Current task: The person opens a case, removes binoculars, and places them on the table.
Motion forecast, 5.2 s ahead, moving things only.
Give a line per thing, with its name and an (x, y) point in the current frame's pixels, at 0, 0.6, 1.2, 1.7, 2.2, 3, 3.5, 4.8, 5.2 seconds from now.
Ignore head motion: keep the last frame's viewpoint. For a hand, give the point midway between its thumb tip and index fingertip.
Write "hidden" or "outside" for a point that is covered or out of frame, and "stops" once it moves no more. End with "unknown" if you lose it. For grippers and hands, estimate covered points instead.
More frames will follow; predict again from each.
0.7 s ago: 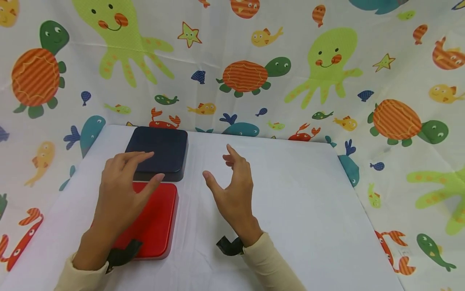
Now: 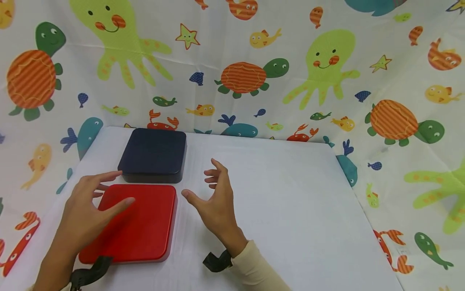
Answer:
red square tin lid: (132, 221) (132, 221) (131, 221) (131, 222) (131, 222) (144, 217) (166, 214) (215, 209) (224, 210)
left hand: (121, 187) (107, 197) (102, 202) (102, 204) (101, 205) (108, 202) (129, 198) (182, 199) (193, 200)
right hand: (192, 174) (180, 189) (167, 205) (162, 212) (162, 211) (176, 202) (195, 200) (240, 203) (249, 206)

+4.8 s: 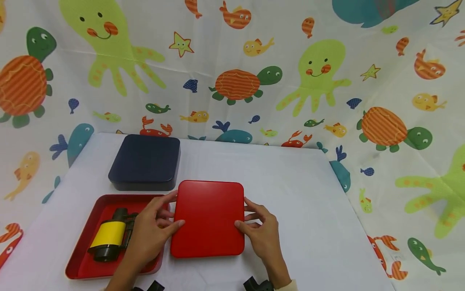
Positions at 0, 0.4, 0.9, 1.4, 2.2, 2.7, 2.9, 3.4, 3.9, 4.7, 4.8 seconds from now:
red square tin lid: (209, 217) (219, 219) (227, 223) (226, 225) (225, 227) (225, 228) (225, 228) (227, 231) stops
left hand: (176, 207) (187, 209) (197, 213) (196, 215) (197, 216) (196, 218) (196, 218) (204, 222) (161, 215) (123, 222) (121, 223)
right hand: (235, 210) (244, 214) (251, 217) (249, 218) (248, 222) (247, 224) (247, 224) (246, 217) (222, 211) (161, 220) (153, 222)

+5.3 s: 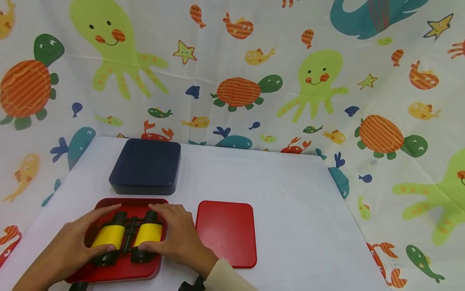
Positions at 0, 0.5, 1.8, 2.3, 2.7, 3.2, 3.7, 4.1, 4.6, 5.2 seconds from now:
yellow and black binoculars: (129, 234) (128, 236) (129, 234) (130, 235) (129, 234) (128, 235) (125, 226) (134, 220) (169, 223) (201, 223)
left hand: (113, 228) (111, 233) (114, 237) (108, 240) (104, 242) (102, 245) (96, 237) (104, 229) (145, 231) (181, 229)
right hand: (137, 226) (131, 234) (132, 233) (139, 234) (140, 235) (140, 235) (139, 228) (149, 220) (184, 225) (214, 226)

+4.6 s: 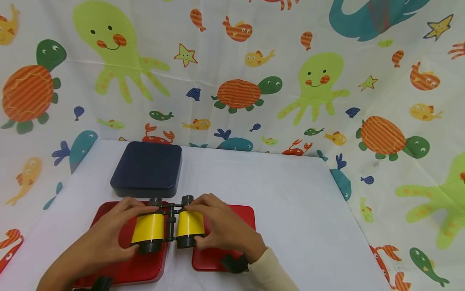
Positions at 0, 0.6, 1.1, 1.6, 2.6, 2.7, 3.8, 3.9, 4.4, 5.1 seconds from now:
yellow and black binoculars: (170, 225) (202, 224) (222, 224) (238, 226) (266, 231) (269, 230) (289, 233) stops
left hand: (146, 233) (181, 231) (202, 228) (219, 228) (249, 229) (252, 229) (273, 231) (274, 232) (276, 231) (256, 223)
right hand: (184, 227) (215, 228) (235, 227) (251, 228) (280, 234) (283, 234) (303, 236) (304, 236) (305, 236) (288, 216)

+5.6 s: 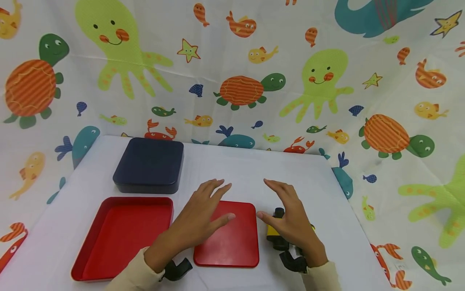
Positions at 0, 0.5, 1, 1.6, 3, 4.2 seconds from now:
left hand: (228, 203) (199, 184) (170, 169) (147, 156) (121, 154) (123, 156)
right hand: (257, 199) (226, 180) (203, 170) (181, 163) (171, 159) (171, 158)

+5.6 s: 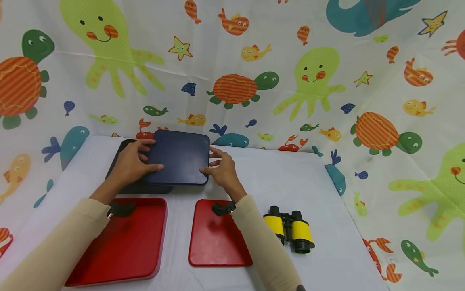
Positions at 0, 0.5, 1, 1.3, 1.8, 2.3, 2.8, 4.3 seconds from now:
dark blue square tin lid: (178, 157) (198, 159) (210, 161) (214, 162) (218, 166) (218, 169) stops
left hand: (154, 154) (174, 155) (187, 157) (191, 158) (197, 161) (197, 165) (197, 166) (134, 155)
right hand: (200, 157) (217, 161) (228, 163) (232, 164) (235, 168) (235, 171) (234, 172) (164, 157)

